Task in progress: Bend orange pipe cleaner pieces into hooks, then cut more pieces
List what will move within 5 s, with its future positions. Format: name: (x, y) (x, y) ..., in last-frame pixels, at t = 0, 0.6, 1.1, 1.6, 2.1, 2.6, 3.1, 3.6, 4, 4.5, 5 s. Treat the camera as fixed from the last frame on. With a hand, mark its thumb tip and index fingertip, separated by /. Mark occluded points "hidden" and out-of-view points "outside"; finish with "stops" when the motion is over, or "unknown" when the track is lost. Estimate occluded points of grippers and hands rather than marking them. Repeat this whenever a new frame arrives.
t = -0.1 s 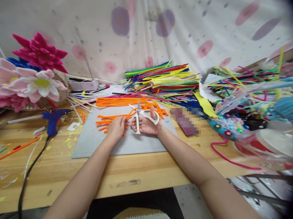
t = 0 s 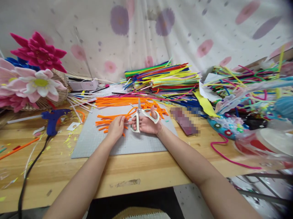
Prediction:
white-handled scissors: (141, 116) (142, 115) (142, 114) (147, 112) (143, 112) (141, 120) (141, 123) (141, 123) (141, 123) (141, 123) (140, 121)
orange pipe cleaner: hidden hidden hidden hidden hidden (123, 95) (125, 90) (125, 97) (125, 97) (129, 110) (118, 110)
left hand: (125, 117)/(127, 121) (127, 118)/(129, 122) (124, 116)/(126, 120) (113, 111)/(112, 108) (108, 104)/(109, 104) (105, 105)/(106, 103) (116, 108)/(119, 109) (126, 109)/(129, 111) (127, 109)/(129, 112) (125, 117)/(128, 120) (111, 117)/(113, 119)
right hand: (150, 106)/(135, 119) (149, 105)/(138, 117) (139, 116)/(141, 119) (145, 110)/(144, 114) (141, 117)/(145, 116) (141, 118)/(142, 109) (132, 95)/(135, 100) (124, 108)/(127, 111) (123, 110)/(128, 112) (132, 103)/(136, 105) (142, 125)/(145, 120)

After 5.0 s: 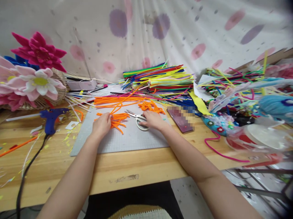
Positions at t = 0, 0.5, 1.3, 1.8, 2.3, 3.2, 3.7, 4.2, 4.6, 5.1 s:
white-handled scissors: (138, 119) (142, 111) (139, 115) (140, 113) (139, 114) (140, 116) (141, 121) stops
orange pipe cleaner: (116, 109) (117, 109) (129, 113) (130, 113) (128, 112) hidden hidden hidden hidden hidden
orange pipe cleaner: hidden hidden hidden hidden hidden (123, 107) (123, 97) (123, 98) (123, 91) (121, 100)
left hand: (110, 116)/(112, 118) (112, 117)/(113, 120) (124, 120)/(125, 122) (125, 120)/(126, 122) (120, 118)/(122, 120) (112, 107)/(111, 107) (110, 99)/(109, 98) (113, 101)/(113, 100) (120, 104)/(123, 109) (124, 109)/(126, 113)
right hand: (140, 123)/(143, 118) (143, 108)/(140, 114) (144, 106)/(132, 119) (147, 104)/(135, 116) (142, 106)/(137, 118) (140, 120)/(143, 115) (139, 109)/(141, 98) (134, 102)/(133, 101) (126, 95)/(129, 100) (122, 108)/(126, 111)

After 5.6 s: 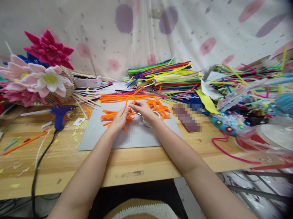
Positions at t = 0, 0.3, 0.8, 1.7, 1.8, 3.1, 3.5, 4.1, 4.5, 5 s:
white-handled scissors: (147, 120) (147, 120) (144, 116) (145, 112) (142, 115) (146, 111) (144, 111) (143, 112) (142, 114) (146, 121)
orange pipe cleaner: (130, 100) (132, 107) (125, 108) (123, 105) (125, 106) (122, 102) hidden hidden hidden hidden
orange pipe cleaner: hidden hidden hidden hidden hidden hidden hidden (124, 92) (126, 86) (129, 90)
left hand: (128, 108)/(131, 111) (129, 112)/(129, 116) (120, 114)/(120, 117) (120, 113)/(120, 115) (121, 113)/(120, 115) (118, 110)/(119, 112) (119, 104)/(117, 105) (110, 95)/(109, 94) (111, 96)/(111, 99) (116, 101)/(118, 103)
right hand: (130, 105)/(132, 107) (136, 101)/(138, 103) (145, 118)/(148, 115) (148, 104)/(139, 116) (145, 107)/(135, 121) (142, 107)/(139, 116) (143, 116)/(147, 113) (144, 116)/(146, 112) (143, 117)/(145, 111) (143, 94)/(143, 95)

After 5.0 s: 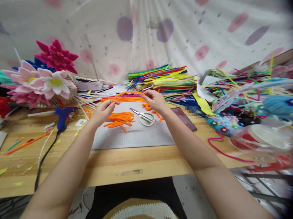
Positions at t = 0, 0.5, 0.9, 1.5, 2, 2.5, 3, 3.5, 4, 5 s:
orange pipe cleaner: (129, 92) (127, 95) (129, 96) (122, 108) (120, 109) (131, 111) (133, 111) (132, 112) hidden hidden
left hand: (117, 103)/(119, 105) (127, 106)/(130, 106) (130, 106)/(131, 109) (117, 111)/(120, 114) (116, 112)/(118, 117) (126, 113)/(127, 117) (129, 115)/(130, 118) (127, 116)/(129, 118) (119, 115)/(119, 113) (116, 103)/(117, 104)
right hand: (142, 96)/(142, 98) (127, 109)/(131, 111) (126, 109)/(128, 110) (143, 119)/(146, 115) (147, 105)/(137, 118) (145, 106)/(132, 120) (147, 104)/(136, 115) (144, 106)/(139, 116) (143, 118)/(147, 118) (145, 118)/(146, 114)

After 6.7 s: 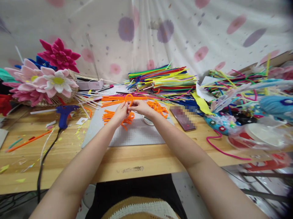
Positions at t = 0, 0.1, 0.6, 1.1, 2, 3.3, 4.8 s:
white-handled scissors: (147, 120) (147, 120) (147, 120) (147, 120) (145, 115) (133, 108) (134, 110)
orange pipe cleaner: (129, 97) (132, 100) (132, 112) (133, 110) (124, 110) stops
left hand: (129, 102)/(132, 105) (130, 100)/(134, 108) (135, 110)/(137, 113) (136, 111)/(137, 115) (120, 115)/(119, 119) (123, 113)/(121, 113) (121, 114)/(121, 115)
right hand: (128, 109)/(129, 108) (129, 105)/(131, 104) (130, 95)/(134, 104) unknown

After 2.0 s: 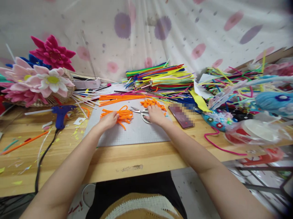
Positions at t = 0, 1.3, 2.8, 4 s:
white-handled scissors: (143, 114) (130, 107) (132, 109) (140, 111)
left hand: (118, 114)/(118, 119) (121, 112)/(119, 112) (119, 113)/(119, 114) (115, 102)/(115, 99)
right hand: (144, 117)/(147, 110) (137, 99)/(125, 112) (130, 108)/(132, 112) (142, 113)/(143, 111)

